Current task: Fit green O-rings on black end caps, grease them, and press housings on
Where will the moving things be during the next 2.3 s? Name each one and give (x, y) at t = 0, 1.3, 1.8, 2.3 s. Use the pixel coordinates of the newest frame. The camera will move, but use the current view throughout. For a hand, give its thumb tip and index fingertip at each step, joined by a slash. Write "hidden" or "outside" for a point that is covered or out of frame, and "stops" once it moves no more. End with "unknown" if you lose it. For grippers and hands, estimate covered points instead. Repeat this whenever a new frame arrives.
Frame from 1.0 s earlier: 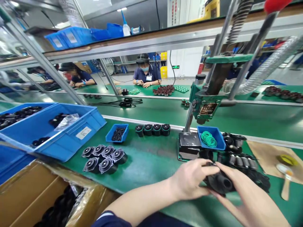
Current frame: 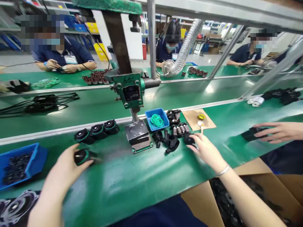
black pump housing with spout: (190, 140) (141, 164) stops
right hand: (192, 141)/(193, 135) (145, 167)/(141, 161) stops

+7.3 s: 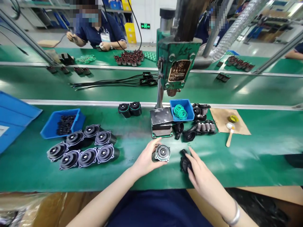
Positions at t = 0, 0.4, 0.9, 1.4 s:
black end cap with green O-ring: (161, 153) (161, 152) (154, 154) (152, 153)
black pump housing with spout: (186, 163) (183, 159) (165, 150) (163, 150)
left hand: (166, 163)/(160, 138) (166, 164)/(160, 142) stops
right hand: (188, 168)/(184, 156) (185, 163)/(184, 158) (162, 151)/(167, 149) (159, 153)/(163, 149)

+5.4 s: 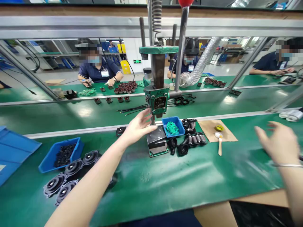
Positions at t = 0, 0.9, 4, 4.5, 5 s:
press lever with red knob: (181, 45) (181, 45) hidden hidden (172, 73)
black end cap with green O-ring: (121, 132) (124, 135) (155, 131) (155, 132) (154, 162)
black pump housing with spout: (183, 148) (190, 169) (159, 125) (159, 126) (162, 158)
left hand: (154, 127)/(149, 112) (124, 142)/(125, 132) (162, 134)/(157, 121) (162, 135)/(156, 121) (159, 168)/(157, 149)

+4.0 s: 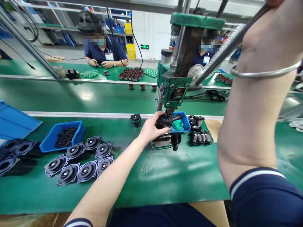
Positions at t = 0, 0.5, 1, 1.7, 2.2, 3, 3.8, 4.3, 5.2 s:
black end cap with green O-ring: (163, 125) (164, 126) (160, 157) (163, 168) (164, 166) (166, 170) stops
black pump housing with spout: (167, 119) (167, 120) (166, 153) (168, 163) (189, 161) (192, 163) stops
left hand: (169, 129)/(165, 114) (169, 130)/(165, 115) (163, 162)/(163, 144) (167, 177)/(165, 156) (167, 180)/(164, 155) (160, 165)/(165, 160) (164, 176)/(165, 163) (165, 176)/(166, 163) (161, 163)/(163, 159)

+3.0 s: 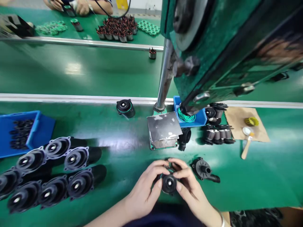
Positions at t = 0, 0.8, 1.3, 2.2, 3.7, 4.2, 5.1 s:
black end cap with green O-ring: (169, 183) (170, 183) (171, 185) (170, 185) (169, 182) (162, 184) (163, 184)
black pump housing with spout: (204, 170) (204, 170) (204, 170) (204, 170) (196, 184) (172, 187) (173, 187)
left hand: (162, 181)/(170, 175) (167, 196)/(170, 180) (168, 197)/(170, 179) (163, 179)/(166, 171) (174, 198)/(167, 169) stops
right hand: (176, 184)/(174, 178) (173, 192)/(172, 176) (174, 192)/(173, 176) (175, 173)/(174, 175) (198, 190)/(198, 177) (174, 194)/(170, 186) (173, 193)/(169, 185)

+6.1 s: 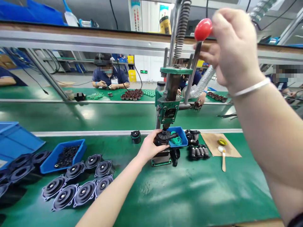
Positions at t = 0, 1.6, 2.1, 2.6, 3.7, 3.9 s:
black end cap with green O-ring: (161, 141) (163, 140) (173, 177) hidden hidden hidden
black end cap with green O-ring: (136, 137) (136, 137) (136, 137) (137, 136) (164, 183) (164, 183)
black pump housing with spout: (165, 136) (166, 135) (176, 169) hidden hidden hidden
black pump housing with spout: (175, 155) (175, 155) (175, 155) (175, 155) (186, 176) (183, 177)
left hand: (168, 145)/(163, 131) (170, 145)/(162, 130) (177, 181)/(175, 163) (139, 140)/(138, 126) (167, 193)/(161, 166) (168, 194)/(160, 167)

